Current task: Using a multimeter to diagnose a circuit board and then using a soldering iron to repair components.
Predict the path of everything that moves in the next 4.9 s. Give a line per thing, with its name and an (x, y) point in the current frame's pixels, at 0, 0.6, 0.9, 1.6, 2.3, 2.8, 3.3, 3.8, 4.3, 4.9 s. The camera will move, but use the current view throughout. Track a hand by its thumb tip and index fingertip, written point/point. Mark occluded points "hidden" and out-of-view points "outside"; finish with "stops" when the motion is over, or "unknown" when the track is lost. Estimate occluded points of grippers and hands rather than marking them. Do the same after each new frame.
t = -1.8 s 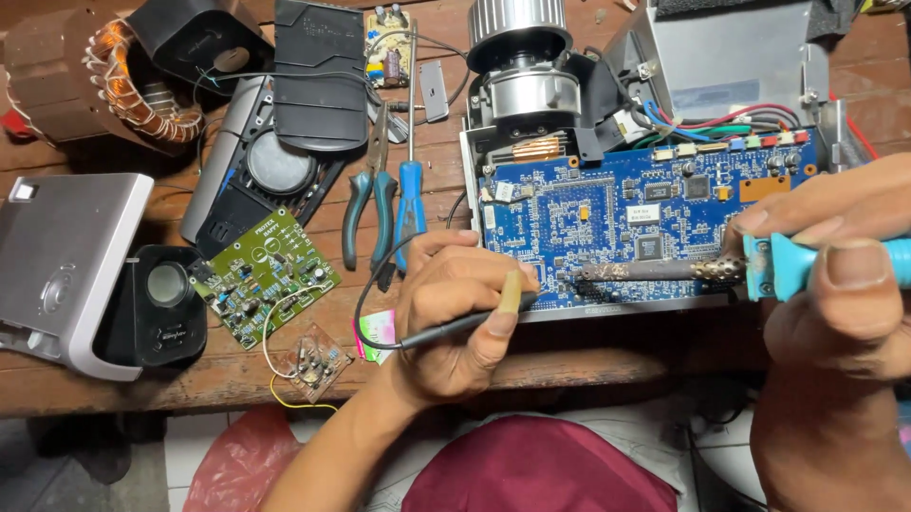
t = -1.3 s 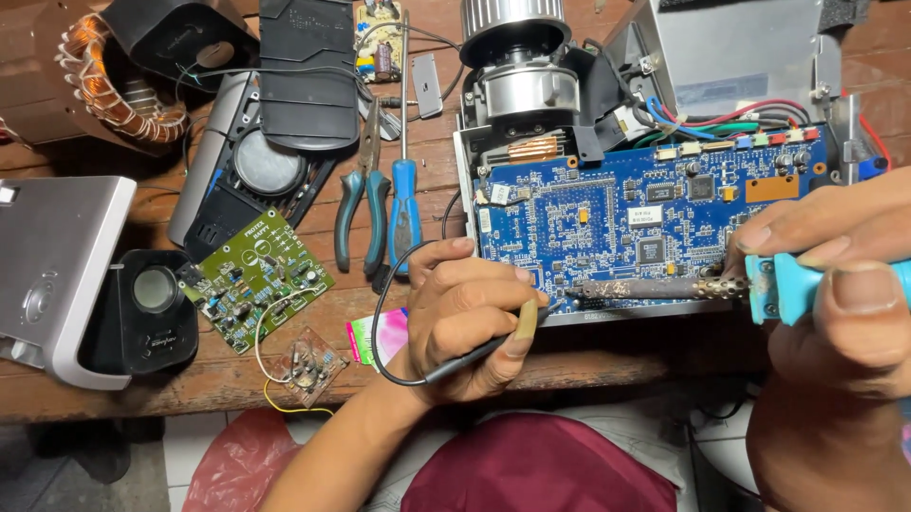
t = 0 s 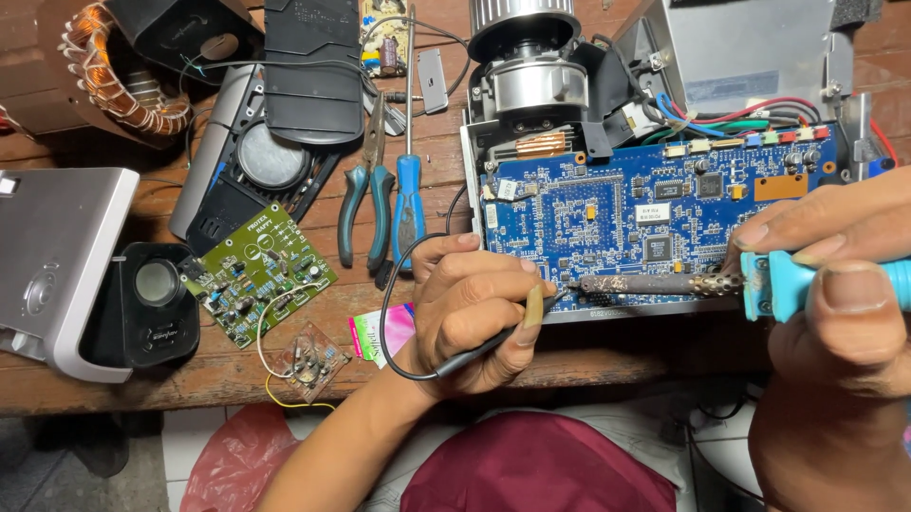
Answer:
right hand: (831, 300)/(809, 267) (854, 263)/(820, 259) (853, 259)/(815, 262) (856, 253)/(828, 263) (868, 246)/(827, 264) (854, 253)/(818, 266) (863, 249)/(821, 264) (864, 245)/(823, 259) (858, 247)/(816, 259) (855, 247)/(812, 266)

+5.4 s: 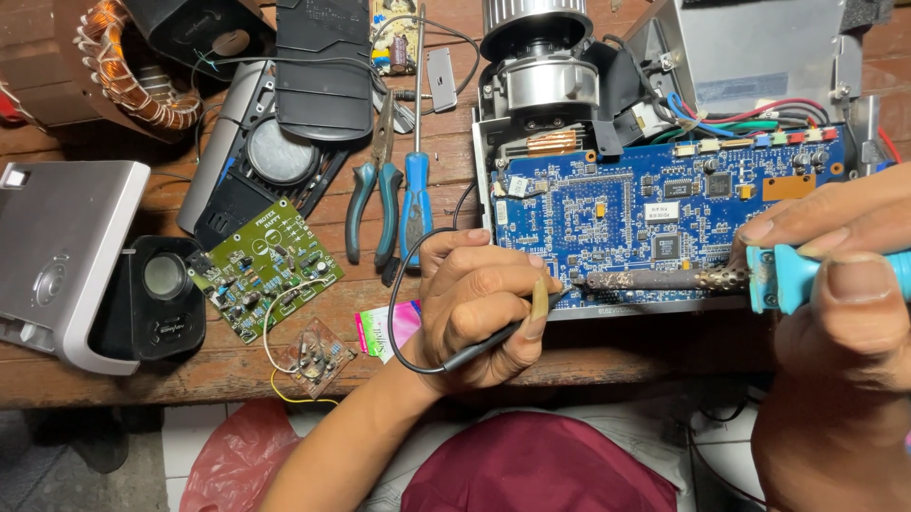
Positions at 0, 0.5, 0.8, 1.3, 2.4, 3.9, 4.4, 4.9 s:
soldering iron with turquoise handle: (773, 279) (769, 279) (771, 278) (810, 297) (773, 327) (784, 349) stops
left hand: (532, 326)/(523, 319) (532, 326)/(524, 319) (531, 325)/(523, 317) (531, 318)/(521, 312) (537, 310)/(525, 303) stops
right hand: (862, 249)/(822, 254) (861, 245)/(807, 263) (860, 245)/(807, 262) (887, 274)/(820, 261) (859, 329)/(814, 319) (854, 343)/(797, 316) (828, 335)/(771, 308) (833, 326)/(784, 305)

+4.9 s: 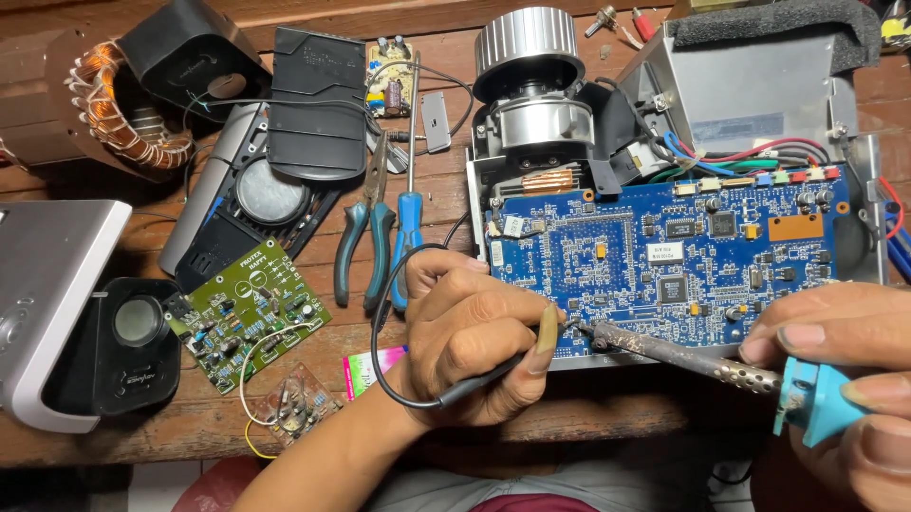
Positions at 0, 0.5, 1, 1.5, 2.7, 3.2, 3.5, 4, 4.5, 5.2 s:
soldering iron with turquoise handle: (804, 395) (801, 393) (806, 398) (796, 399) (896, 402) outside outside outside outside outside
black multimeter probe: (494, 374) (496, 371) (498, 372) (496, 370) (486, 365) (481, 367) (461, 374) (640, 375) (644, 361) (644, 360)
left hand: (538, 353)/(531, 343) (539, 352)/(530, 345) (538, 353)/(528, 347) (539, 358)/(527, 354) (536, 351)/(515, 359) (530, 357)/(508, 359) (515, 363)/(503, 370) (685, 366)/(680, 349) (694, 354)/(683, 340) (692, 350)/(675, 347)
right hand: (858, 371)/(801, 347) (844, 395)/(803, 356) (908, 415)/(870, 405) (868, 406)/(802, 391) outside/(897, 352) outside outside outside outside outside

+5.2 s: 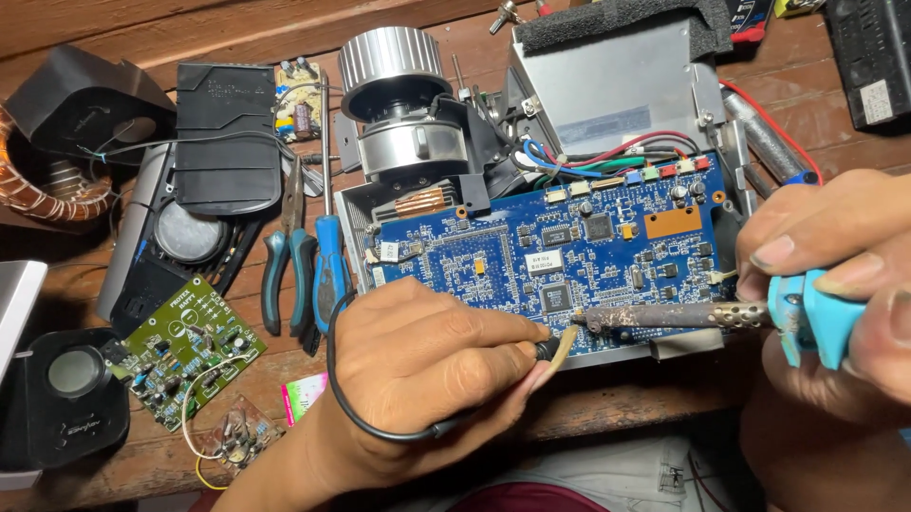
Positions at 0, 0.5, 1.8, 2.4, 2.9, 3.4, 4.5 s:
soldering iron with turquoise handle: (804, 316) (805, 319) (778, 316) (777, 317) (835, 357) (822, 357) (832, 350)
right hand: (825, 311)/(810, 304) (849, 318)/(823, 310) (859, 287)/(809, 294) (857, 286)/(815, 291) outside/(873, 342) outside/(866, 343) outside/(854, 347)

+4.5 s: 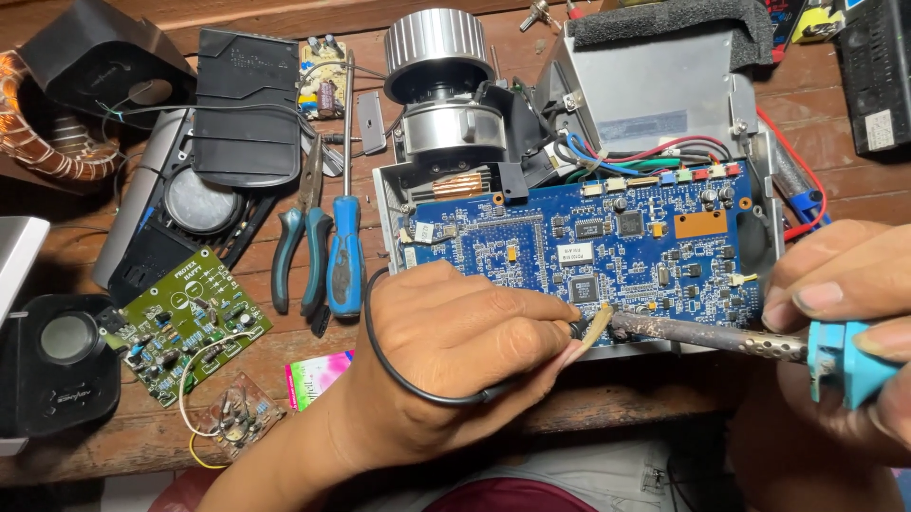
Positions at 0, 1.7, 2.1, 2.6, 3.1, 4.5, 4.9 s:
soldering iron with turquoise handle: (834, 357) outside outside (871, 143) (872, 163) (856, 170) (856, 170)
black multimeter probe: (538, 358) (452, 377) (419, 349) (410, 334) (403, 343) stops
left hand: (576, 346)/(559, 345) (512, 372)/(499, 357) (477, 331)/(458, 328) (459, 321)/(438, 320) (462, 334)/(444, 327) (469, 328)/(451, 321) (463, 323)/(453, 318)
right hand: outside/(852, 356) outside outside outside/(864, 139) outside/(871, 166) outside (655, 489)/(625, 335)

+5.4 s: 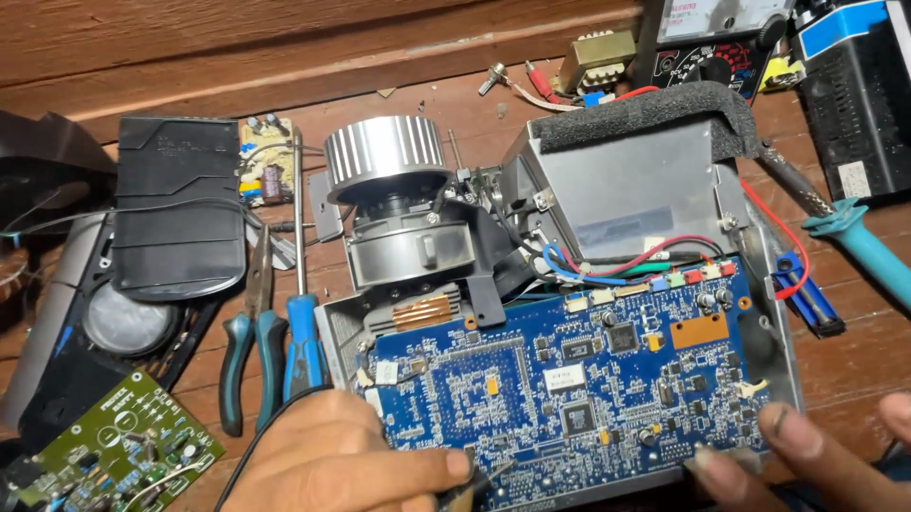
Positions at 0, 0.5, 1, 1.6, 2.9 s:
black multimeter probe: (453, 495) (473, 482) (465, 482) (434, 496) (332, 502)
left hand: (439, 487)/(464, 447) (435, 501)/(453, 433) (429, 503)/(448, 431) (452, 497)/(430, 477) (376, 476)/(353, 462)

